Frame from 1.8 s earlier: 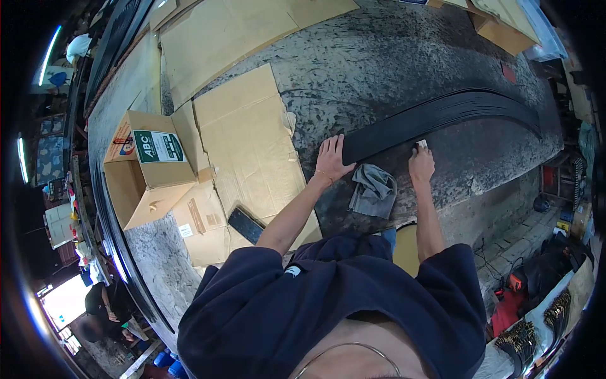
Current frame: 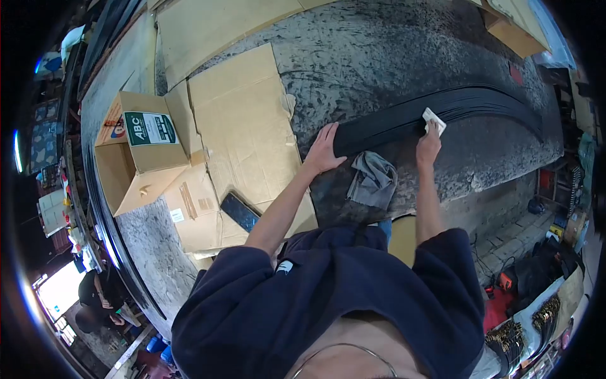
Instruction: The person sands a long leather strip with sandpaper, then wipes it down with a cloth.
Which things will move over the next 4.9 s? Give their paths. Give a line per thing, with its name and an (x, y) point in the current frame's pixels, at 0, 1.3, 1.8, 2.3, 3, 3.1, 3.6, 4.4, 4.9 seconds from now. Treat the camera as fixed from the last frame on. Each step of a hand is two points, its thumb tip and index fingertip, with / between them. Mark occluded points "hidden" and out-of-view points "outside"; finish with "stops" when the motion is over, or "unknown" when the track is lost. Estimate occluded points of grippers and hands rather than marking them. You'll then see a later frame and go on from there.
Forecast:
red sandpaper with pale backing: (434, 121) (343, 128) (334, 149) (335, 154) (340, 156) (368, 141) (413, 174) stops
grey cloth: (373, 180) (373, 180) (373, 180) (373, 180) (373, 180) (373, 180) (373, 180) (378, 176) (448, 106)
left hand: (345, 158)/(337, 123) (339, 160)/(318, 119) (332, 152)/(322, 122) (334, 160)/(322, 120) (329, 158)/(321, 123) (331, 162)/(321, 124) (362, 150)/(349, 122) (384, 199)/(390, 177) (450, 121)/(453, 111)
right hand: (426, 130)/(428, 119) (347, 146)/(344, 131) (332, 166)/(325, 153) (344, 171)/(332, 159) (352, 177)/(339, 162) (373, 162)/(369, 146) (425, 167)/(438, 161) (443, 126)/(452, 114) (456, 93)/(461, 80)

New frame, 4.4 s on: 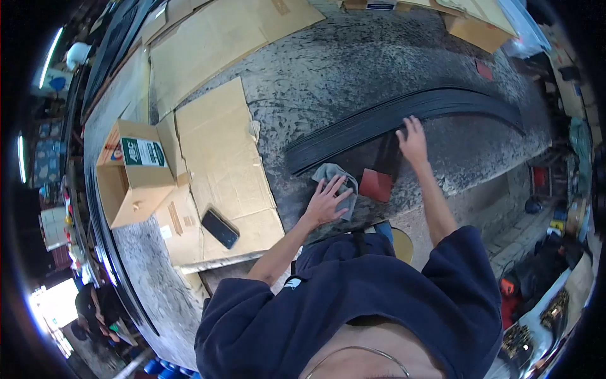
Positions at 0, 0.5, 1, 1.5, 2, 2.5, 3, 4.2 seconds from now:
grey cloth: (336, 188) (396, 109) (318, 146) (402, 103) (283, 167) (370, 111) (269, 164) (313, 149)
left hand: (344, 209)/(346, 187) (399, 124)/(401, 114) (329, 147)/(321, 146) (411, 117)/(408, 102) (284, 153)/(277, 154) (387, 117)/(381, 104) (271, 158)/(258, 155) (330, 156)/(315, 145)
right hand: (398, 131)/(406, 119) (414, 99)/(418, 85) (416, 102)/(420, 90) (417, 101)/(418, 86) (414, 97)/(419, 86) (397, 104)/(396, 95) stops

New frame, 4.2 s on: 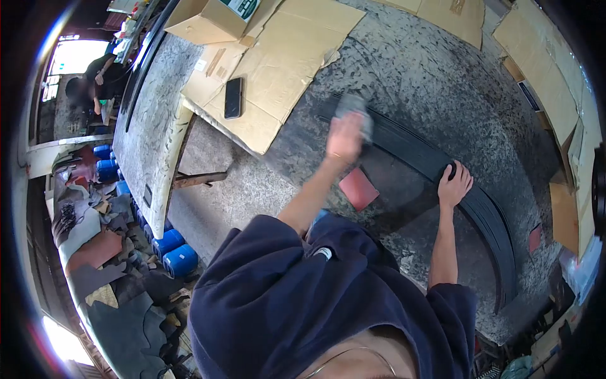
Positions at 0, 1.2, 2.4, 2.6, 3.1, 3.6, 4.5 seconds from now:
grey cloth: (353, 117) (321, 123) (324, 110) (360, 122) (323, 105) (392, 124) (322, 86)
left hand: (359, 135)/(358, 115) (337, 138)/(334, 123) (329, 134)/(333, 119) (371, 149)/(377, 133) (333, 115)/(328, 103) (396, 144)/(402, 129) (331, 98)/(330, 92)

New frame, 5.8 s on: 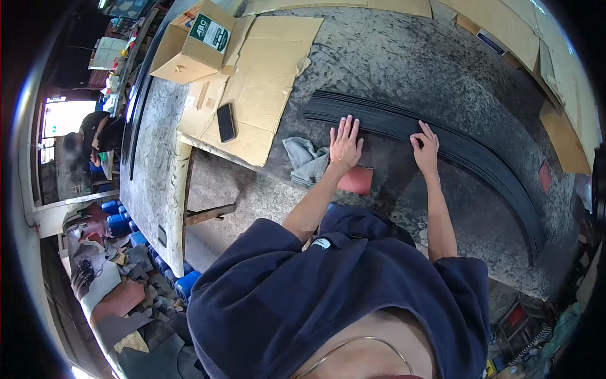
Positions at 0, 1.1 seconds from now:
left hand: (361, 141)/(356, 119) (348, 103)/(331, 88)

